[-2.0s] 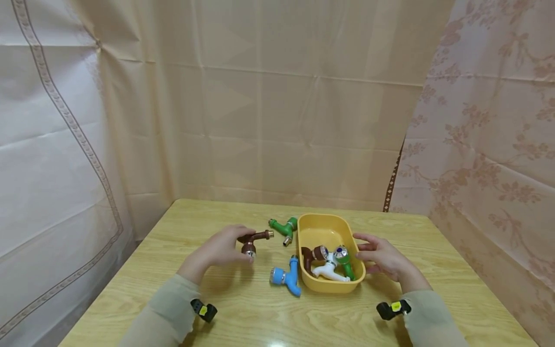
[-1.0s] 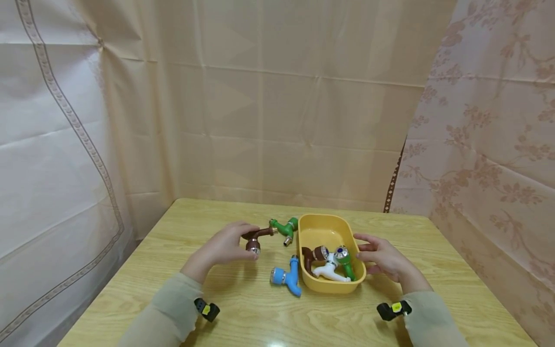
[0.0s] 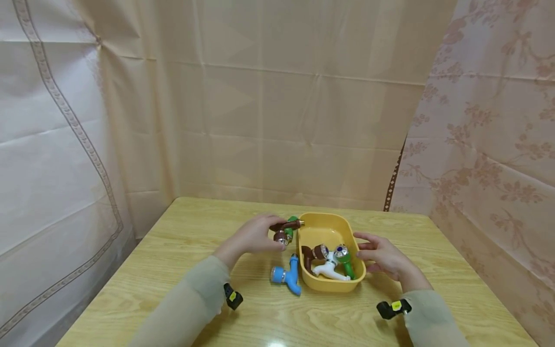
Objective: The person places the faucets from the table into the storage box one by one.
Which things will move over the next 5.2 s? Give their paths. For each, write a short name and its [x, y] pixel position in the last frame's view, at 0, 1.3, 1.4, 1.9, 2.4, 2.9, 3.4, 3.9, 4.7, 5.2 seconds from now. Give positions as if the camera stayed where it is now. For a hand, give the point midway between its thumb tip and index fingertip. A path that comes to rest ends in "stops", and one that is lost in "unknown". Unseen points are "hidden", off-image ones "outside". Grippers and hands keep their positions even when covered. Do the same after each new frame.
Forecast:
brown faucet: [284, 228] [316, 214] [318, 213] [325, 219] [328, 224] [325, 234] [318, 235] stops
left hand: [287, 233] [319, 219] [321, 220] [329, 225] [330, 230] [331, 229] [330, 229] [326, 225] [321, 219] [316, 221]

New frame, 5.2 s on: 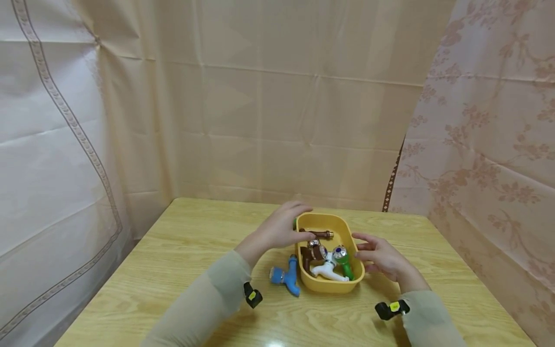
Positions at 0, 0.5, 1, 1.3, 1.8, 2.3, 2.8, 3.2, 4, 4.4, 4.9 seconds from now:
left hand: [315, 221] [306, 227] [297, 235] [293, 241] [287, 257] [286, 267] [286, 273] [286, 275] stops

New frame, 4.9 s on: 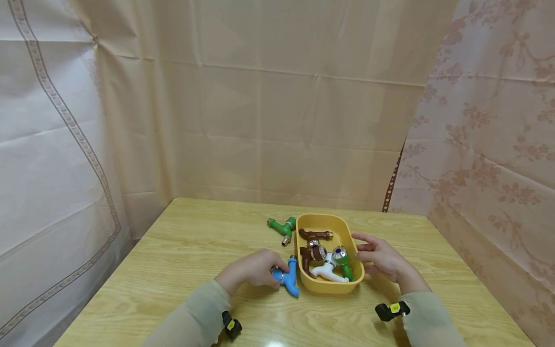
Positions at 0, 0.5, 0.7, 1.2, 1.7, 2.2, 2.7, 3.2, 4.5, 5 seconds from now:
blue faucet: [288, 278] [287, 276] [285, 274] [282, 268] [279, 260] [277, 251] [274, 247] [277, 246] [302, 234] [308, 229]
left hand: [286, 281] [285, 278] [284, 276] [279, 269] [277, 262] [274, 252] [272, 248] [275, 247] [300, 236] [307, 230]

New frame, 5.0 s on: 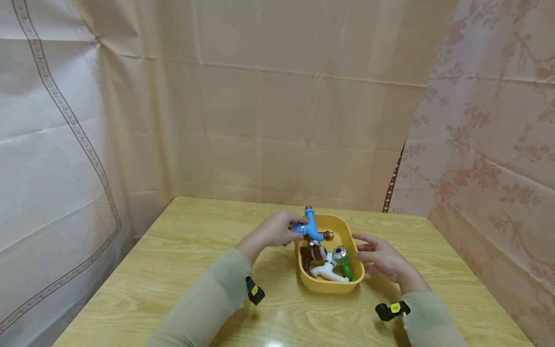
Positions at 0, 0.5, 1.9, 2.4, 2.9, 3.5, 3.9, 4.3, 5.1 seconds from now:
blue faucet: [309, 228] [313, 221] [324, 220] [329, 227] [331, 229] [328, 240] stops
left hand: [307, 230] [312, 221] [323, 221] [328, 229] [329, 232] [330, 232] [329, 231] [331, 224] [323, 214]

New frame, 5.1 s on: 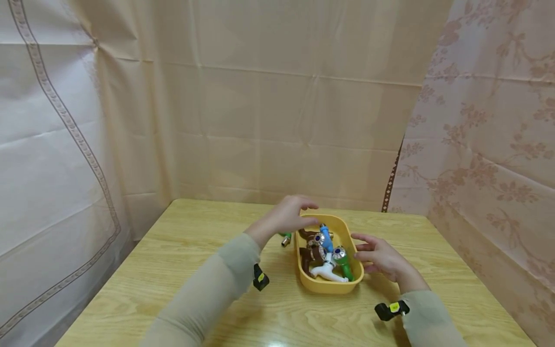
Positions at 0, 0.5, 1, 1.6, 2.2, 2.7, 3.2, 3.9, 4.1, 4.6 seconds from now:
green faucet: [285, 236] [285, 236] [285, 236] [285, 236] [285, 236] [284, 225] [284, 226] [275, 231] stops
left hand: [320, 215] [306, 205] [297, 201] [286, 208] [282, 220] [282, 229] [281, 230] [271, 233] [269, 234] [267, 237]

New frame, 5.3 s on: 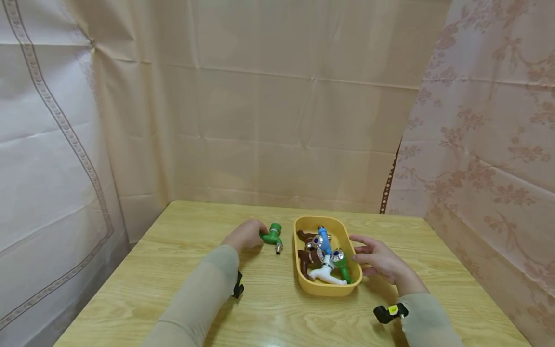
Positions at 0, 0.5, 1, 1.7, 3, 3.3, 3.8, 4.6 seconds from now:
green faucet: [272, 236] [272, 237] [272, 235] [270, 223] [270, 209] [273, 210] [279, 213] [300, 224]
left hand: [265, 240] [265, 239] [265, 237] [264, 228] [267, 213] [268, 214] [275, 217] [294, 228]

